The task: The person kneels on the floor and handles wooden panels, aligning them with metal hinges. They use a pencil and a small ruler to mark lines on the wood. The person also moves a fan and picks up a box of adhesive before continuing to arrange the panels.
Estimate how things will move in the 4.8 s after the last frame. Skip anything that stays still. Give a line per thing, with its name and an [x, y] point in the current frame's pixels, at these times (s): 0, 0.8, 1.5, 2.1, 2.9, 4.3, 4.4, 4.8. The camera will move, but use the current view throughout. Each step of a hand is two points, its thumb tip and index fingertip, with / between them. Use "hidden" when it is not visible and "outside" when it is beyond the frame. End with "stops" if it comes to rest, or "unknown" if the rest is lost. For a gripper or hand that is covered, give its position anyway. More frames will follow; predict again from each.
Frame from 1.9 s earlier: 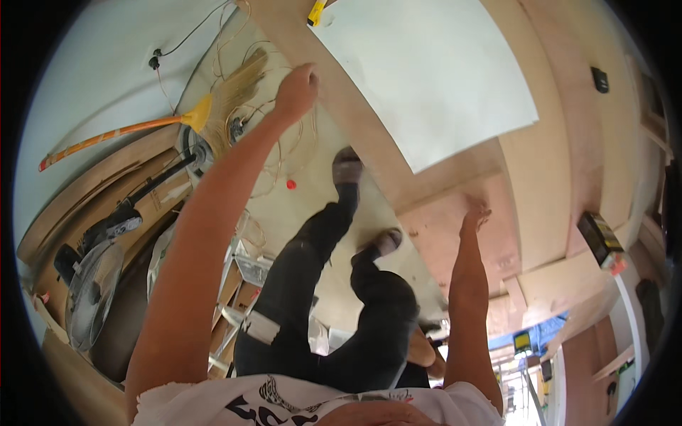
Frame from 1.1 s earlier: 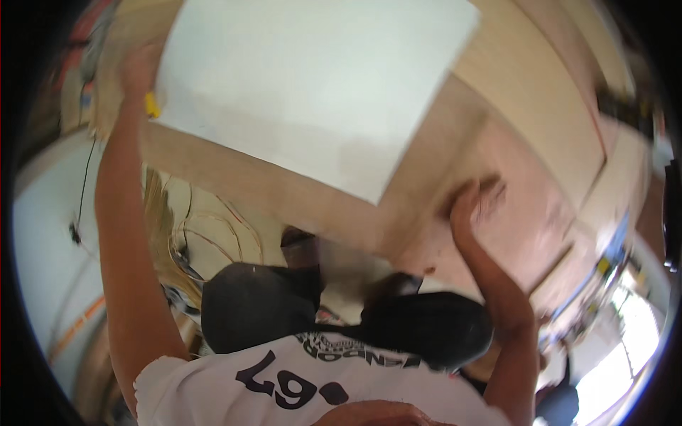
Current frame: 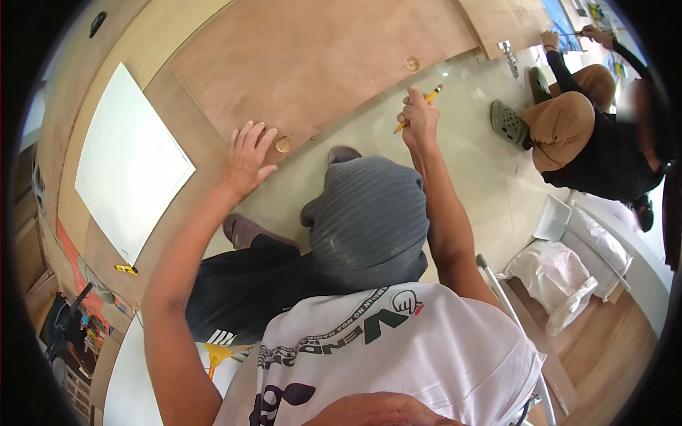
yellow pencil: [419, 109] [411, 75] outside [247, 43] [246, 100] [231, 85] [236, 89] outside
plywood panel with round hinge holes: [314, 59] [308, 60] [281, 22] [258, 4] [250, 19] [241, 19] [243, 19] [258, 15]
left hand: [273, 165]/[274, 128] [280, 154]/[281, 144] [161, 136]/[142, 121] [167, 130]/[135, 125] [169, 134]/[137, 126] [161, 124]/[128, 118] [161, 125]/[129, 119] [145, 126]/[123, 120]
right hand: [398, 86]/[393, 91] [410, 80]/[414, 69] outside [200, 53]/[207, 47] [205, 97]/[195, 97] [187, 93]/[188, 86] [193, 96]/[192, 92] outside

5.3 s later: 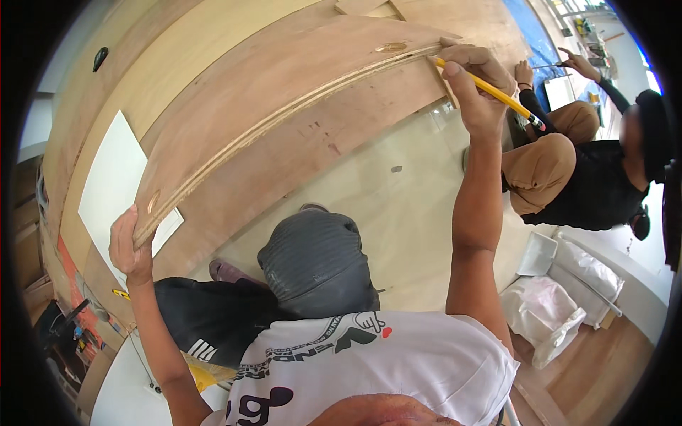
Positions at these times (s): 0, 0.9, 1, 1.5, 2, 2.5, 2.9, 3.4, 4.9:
yellow pencil: [488, 91] [464, 89] [466, 88] [474, 90] [472, 89] [484, 96] [494, 103] [505, 105] [228, 190]
plywood panel with round hinge holes: [272, 91] [271, 99] [273, 98] [272, 97] [253, 96] [239, 90] [231, 93] [221, 97] [279, 108]
right hand: [447, 64]/[447, 60] [422, 70]/[431, 67] [422, 69]/[431, 66] [428, 67]/[433, 65] [423, 62]/[428, 60] [423, 55]/[432, 56] [428, 54]/[434, 57] [428, 55]/[432, 54] [285, 174]/[287, 171]

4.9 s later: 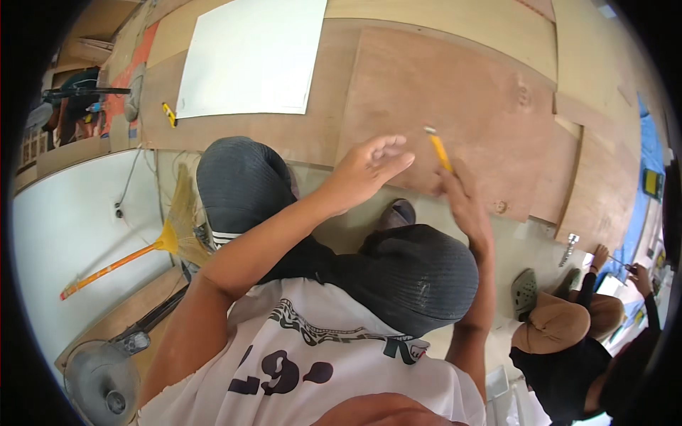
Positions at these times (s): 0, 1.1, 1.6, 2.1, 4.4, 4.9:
yellow pencil: [440, 152] [178, 133] [181, 140] stops
white laminate sheet with gray reverse: [254, 55] [254, 55] [254, 55] [261, 60] [411, 86] [444, 112]
left hand: [404, 156]/[402, 144] [191, 133]/[190, 132] [246, 111]/[242, 102] [252, 107]/[252, 98] unknown
right hand: [448, 174]/[446, 171] [428, 193]/[438, 160] [451, 182]/[458, 149] [272, 288]/[228, 264] [533, 170]/[539, 164] [526, 196]/[536, 195]

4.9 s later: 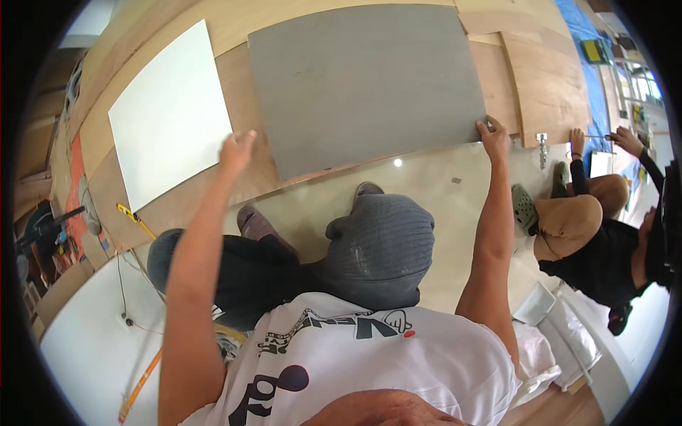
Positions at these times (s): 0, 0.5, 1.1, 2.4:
left hand: [254, 132]/[241, 133] [292, 164]/[278, 158] [294, 171]/[284, 170] [278, 160]/[259, 152]

